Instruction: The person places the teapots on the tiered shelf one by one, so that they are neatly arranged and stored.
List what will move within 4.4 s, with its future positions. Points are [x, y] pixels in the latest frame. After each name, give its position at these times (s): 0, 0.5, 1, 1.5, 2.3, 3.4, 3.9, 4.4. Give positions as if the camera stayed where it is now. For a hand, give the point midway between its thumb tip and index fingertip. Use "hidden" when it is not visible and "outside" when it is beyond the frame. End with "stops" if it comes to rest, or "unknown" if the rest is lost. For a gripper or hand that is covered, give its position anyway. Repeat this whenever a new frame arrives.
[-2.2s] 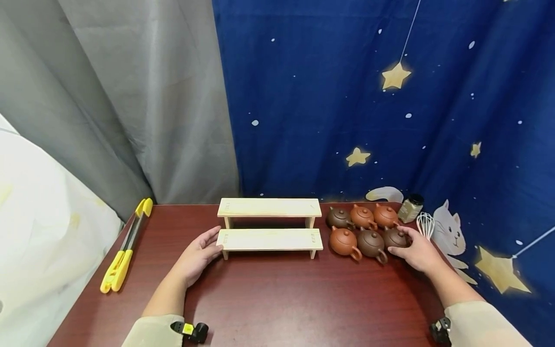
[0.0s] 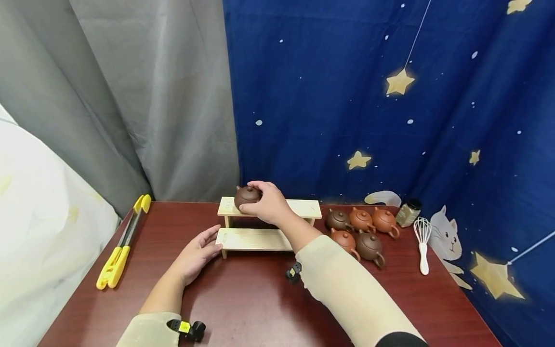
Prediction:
dark brown clay teapot: [369, 247] [369, 247] [369, 247] [369, 247] [369, 247] [370, 245] [370, 244] [358, 229]
right hand: [238, 196] [235, 195] [259, 202] [302, 223] [359, 233] [363, 240] [362, 241] [351, 225]

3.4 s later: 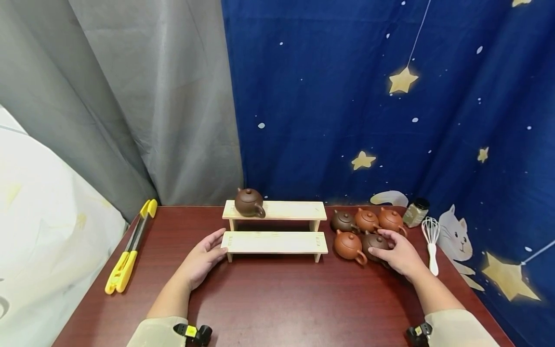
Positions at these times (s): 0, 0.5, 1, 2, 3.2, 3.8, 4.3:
dark brown clay teapot: [376, 246] [376, 245] [364, 230] [293, 203] [280, 202] stops
right hand: [369, 241] [368, 242] [356, 226] [285, 200] [281, 200] [318, 220] [338, 230]

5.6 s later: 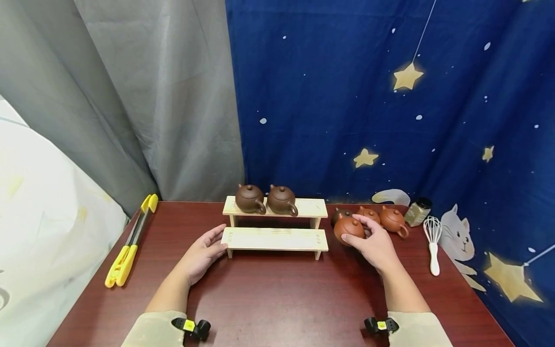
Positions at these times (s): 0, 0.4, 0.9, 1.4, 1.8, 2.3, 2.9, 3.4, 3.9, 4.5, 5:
orange-red clay teapot: [349, 229] [325, 208] [312, 200] stops
orange-red clay teapot: [393, 220] [393, 220] [393, 220] [393, 220] [393, 220] [393, 220] [392, 217] [392, 218] [385, 220] [340, 239] [289, 246]
right hand: [343, 225] [320, 206] [304, 196] [309, 197] [334, 213] [387, 216] [388, 214] [388, 216] [379, 217] [334, 239] [279, 246]

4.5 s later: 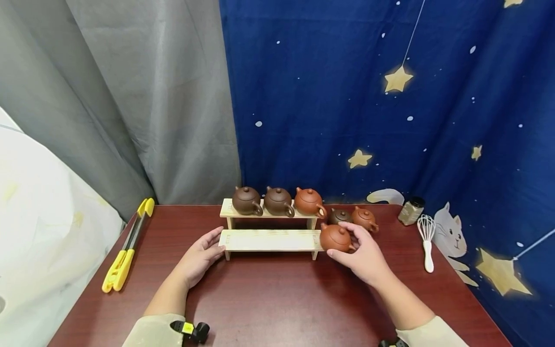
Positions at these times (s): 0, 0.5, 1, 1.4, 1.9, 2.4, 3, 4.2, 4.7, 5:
orange-red clay teapot: [336, 238] [286, 246] [249, 239] [243, 235] stops
right hand: [330, 238] [276, 246] [239, 238] [233, 233] [241, 236] [284, 239] [343, 230] [363, 211] [357, 215] [356, 215]

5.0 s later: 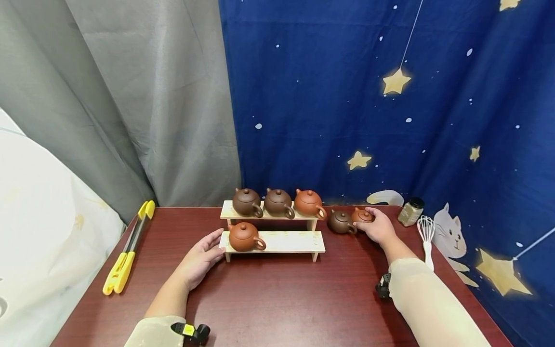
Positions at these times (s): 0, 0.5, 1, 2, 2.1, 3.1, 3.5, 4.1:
orange-red clay teapot: [362, 217] [368, 217] [356, 230] [293, 244] [289, 241] [276, 234] stops
right hand: [356, 216] [362, 215] [349, 228] [285, 242] [280, 240] [267, 232] [287, 234] [337, 231]

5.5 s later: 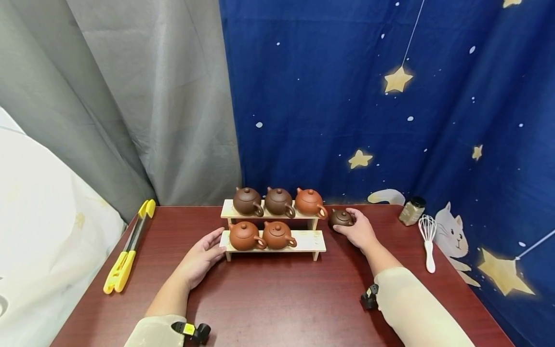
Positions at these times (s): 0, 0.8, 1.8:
dark brown clay teapot: [341, 219] [341, 221] [321, 235]
right hand: [337, 218] [336, 219] [315, 235]

